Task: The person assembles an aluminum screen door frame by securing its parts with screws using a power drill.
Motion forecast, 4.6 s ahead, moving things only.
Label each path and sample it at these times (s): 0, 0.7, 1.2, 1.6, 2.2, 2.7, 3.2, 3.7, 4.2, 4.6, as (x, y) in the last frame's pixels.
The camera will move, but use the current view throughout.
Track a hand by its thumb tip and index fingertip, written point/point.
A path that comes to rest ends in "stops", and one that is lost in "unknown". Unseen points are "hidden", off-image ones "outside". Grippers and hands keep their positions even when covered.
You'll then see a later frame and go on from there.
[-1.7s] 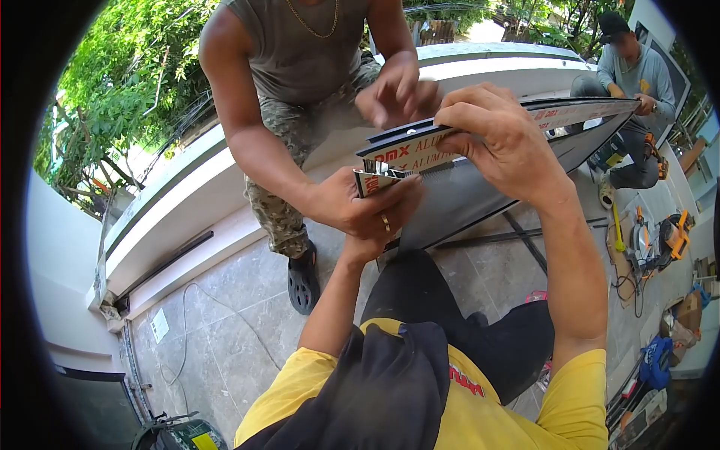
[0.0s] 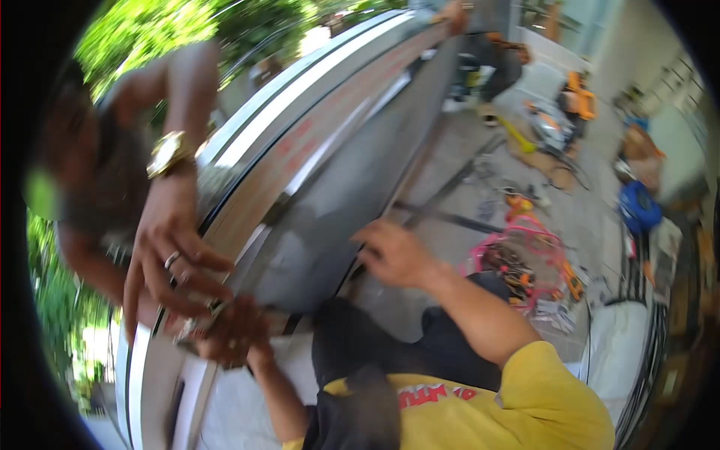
aluminum screen door frame with mesh: (354, 180) (327, 209) (334, 197) (337, 199) (358, 166) (361, 171) (349, 177) (350, 196) (329, 212) (360, 167)
left hand: (241, 322)/(237, 300) (267, 306)/(257, 288) (255, 309)/(252, 285) (237, 307)/(233, 292) (250, 311)/(236, 292) (223, 319)/(228, 292) (181, 324)/(210, 324) (258, 294)/(256, 284) (275, 293)/(280, 284) (230, 302)/(224, 299)
right hand: (365, 257)/(359, 238) (360, 264)/(350, 246) (352, 245)/(345, 222) (321, 203)/(339, 160) (358, 121)/(381, 103) (364, 111)/(386, 99) (326, 143)/(353, 121) (291, 182)/(321, 145) (272, 233)/(286, 188) (279, 219)/(313, 166)

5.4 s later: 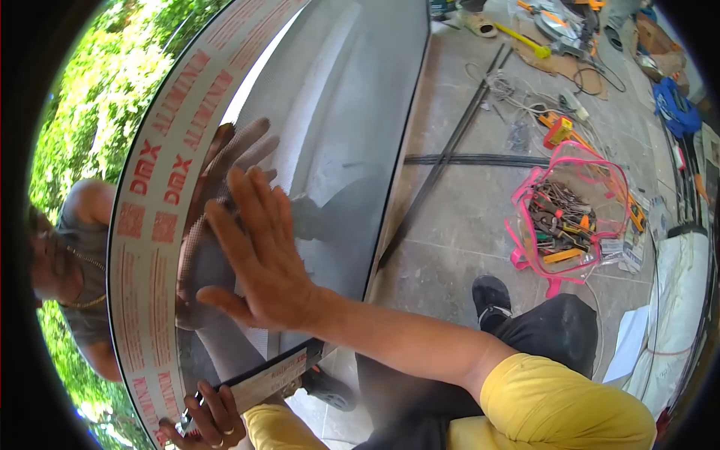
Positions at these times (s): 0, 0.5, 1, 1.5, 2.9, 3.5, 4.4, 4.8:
aluminum screen door frame with mesh: (309, 169) (270, 211) (249, 247) (248, 243) (226, 301) (211, 325) (237, 266) (275, 216)
left hand: (224, 384)/(207, 388) (222, 385)/(214, 384) (223, 382)/(200, 375) (211, 402)/(184, 392) (193, 417)/(184, 406) outside outside (256, 422)/(262, 417)
right hand: (204, 292)/(217, 199) (196, 350)/(185, 275) (200, 355)/(183, 287) (199, 355)/(182, 286) (211, 338)/(198, 271) (216, 331)/(191, 297) (197, 353)/(179, 294) (201, 350)/(189, 286)

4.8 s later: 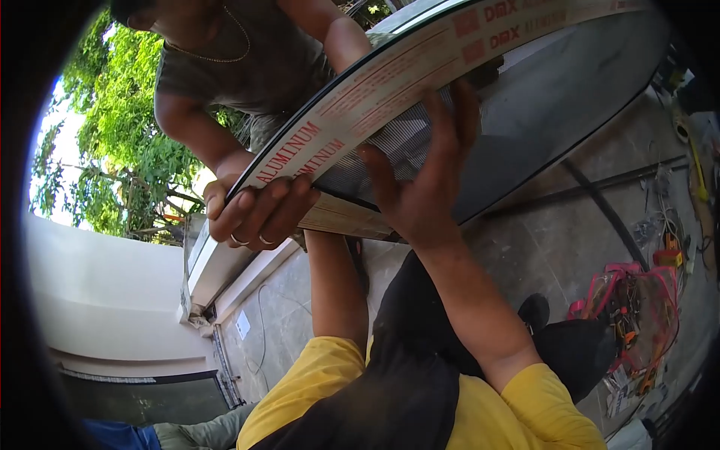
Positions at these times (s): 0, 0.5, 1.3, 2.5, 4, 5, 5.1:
aluminum screen door frame with mesh: (506, 112) (551, 90) (591, 90) (606, 91) (527, 80) (571, 83) (569, 86)
left hand: (294, 255)/(303, 254) (289, 388)/(298, 351) unknown
right hand: (365, 151)/(431, 91) (386, 139)/(452, 92) (504, 83)/(552, 68) (526, 81)/(566, 72) (550, 186)/(559, 158) (540, 218)/(548, 208) (541, 219)/(548, 209)

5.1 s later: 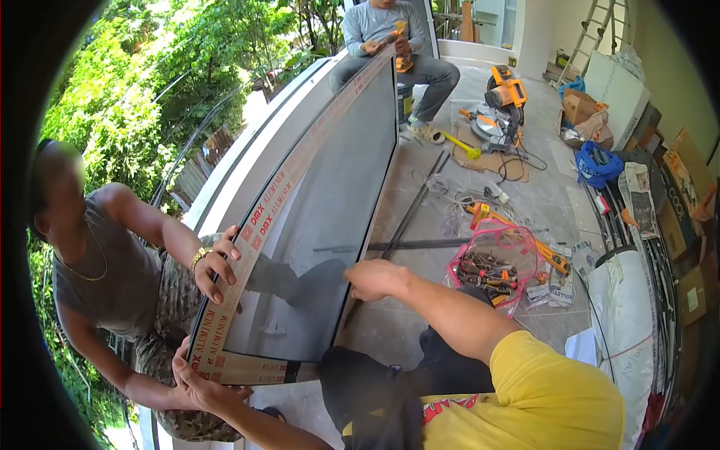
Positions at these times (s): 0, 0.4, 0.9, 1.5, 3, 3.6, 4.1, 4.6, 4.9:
aluminum screen door frame with mesh: (315, 214) (314, 212) (317, 214) (319, 212) (307, 247) (298, 230) (316, 211) (307, 227) (307, 236)
left hand: (171, 360)/(186, 345) (172, 365)/(186, 344) (172, 365)/(188, 344) (172, 364)/(185, 344) (166, 367)/(174, 345) (175, 375)/(171, 359) (348, 349)/(349, 348) (357, 322)/(349, 318) (343, 318)/(336, 315)
right hand: (359, 290)/(360, 282) (360, 290)/(359, 285) (357, 295)/(357, 284) (358, 295)/(357, 283) (368, 401)/(363, 397) (351, 351)/(341, 346) (362, 296)/(355, 292) (350, 314)/(348, 306) (355, 319)/(350, 310)

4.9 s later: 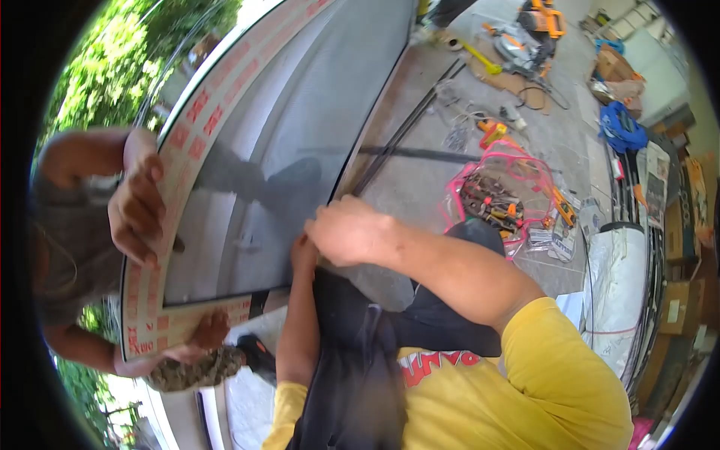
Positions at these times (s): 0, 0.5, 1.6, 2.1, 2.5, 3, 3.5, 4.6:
aluminum screen door frame with mesh: (287, 135) (250, 188) (265, 172) (299, 101) (293, 112) (290, 119) (268, 146) (247, 193)
left hand: (324, 233)/(317, 229) (339, 240)/(325, 238) (345, 235)/(329, 228) (345, 243)/(332, 227) (344, 252)/(331, 237) (344, 258)/(332, 242) (345, 250)/(330, 239) (342, 247)/(326, 244)
right hand: (333, 246)/(328, 234) (332, 287)/(323, 277) (336, 292)/(328, 280) (327, 287)/(321, 272) (326, 286)/(321, 272) (328, 287)/(322, 273) (328, 287)/(320, 277) (336, 296)/(324, 280)

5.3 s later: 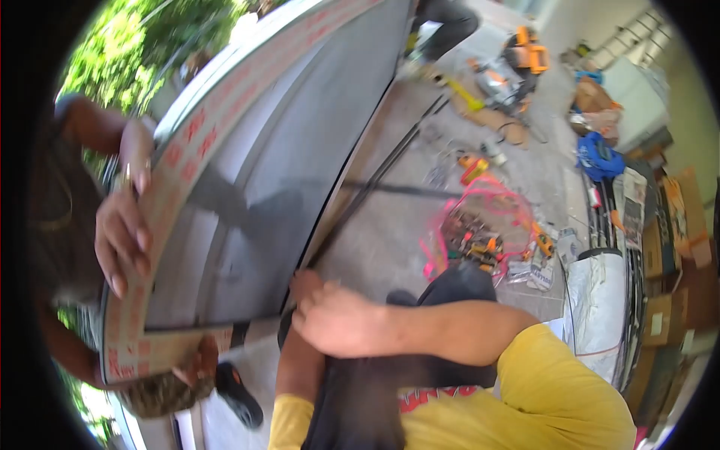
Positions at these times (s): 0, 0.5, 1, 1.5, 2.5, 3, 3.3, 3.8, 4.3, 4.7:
aluminum screen door frame with mesh: (270, 169) (310, 121) (310, 121) (310, 121) (324, 129) (305, 125) (302, 127) (320, 130) (298, 127) (299, 127)
pair of long black strips: (371, 182) (371, 182) (389, 171) (376, 174) (380, 211) (387, 196) (387, 195) (383, 204) (388, 196) (387, 197)
left hand: (332, 277)/(321, 265) (338, 263)/(324, 243) (333, 257)/(328, 251) (341, 236)/(343, 242) (343, 297)/(358, 303) (335, 293)/(350, 298) (335, 294)/(352, 300) stops
right hand: (318, 330)/(313, 319) (333, 362)/(329, 347) (360, 355)/(357, 345) (334, 309)/(329, 293) (325, 303)/(324, 294) (322, 304)/(318, 293) (328, 307)/(318, 298) (319, 307)/(316, 301) (332, 306)/(321, 295) (328, 305)/(319, 296)

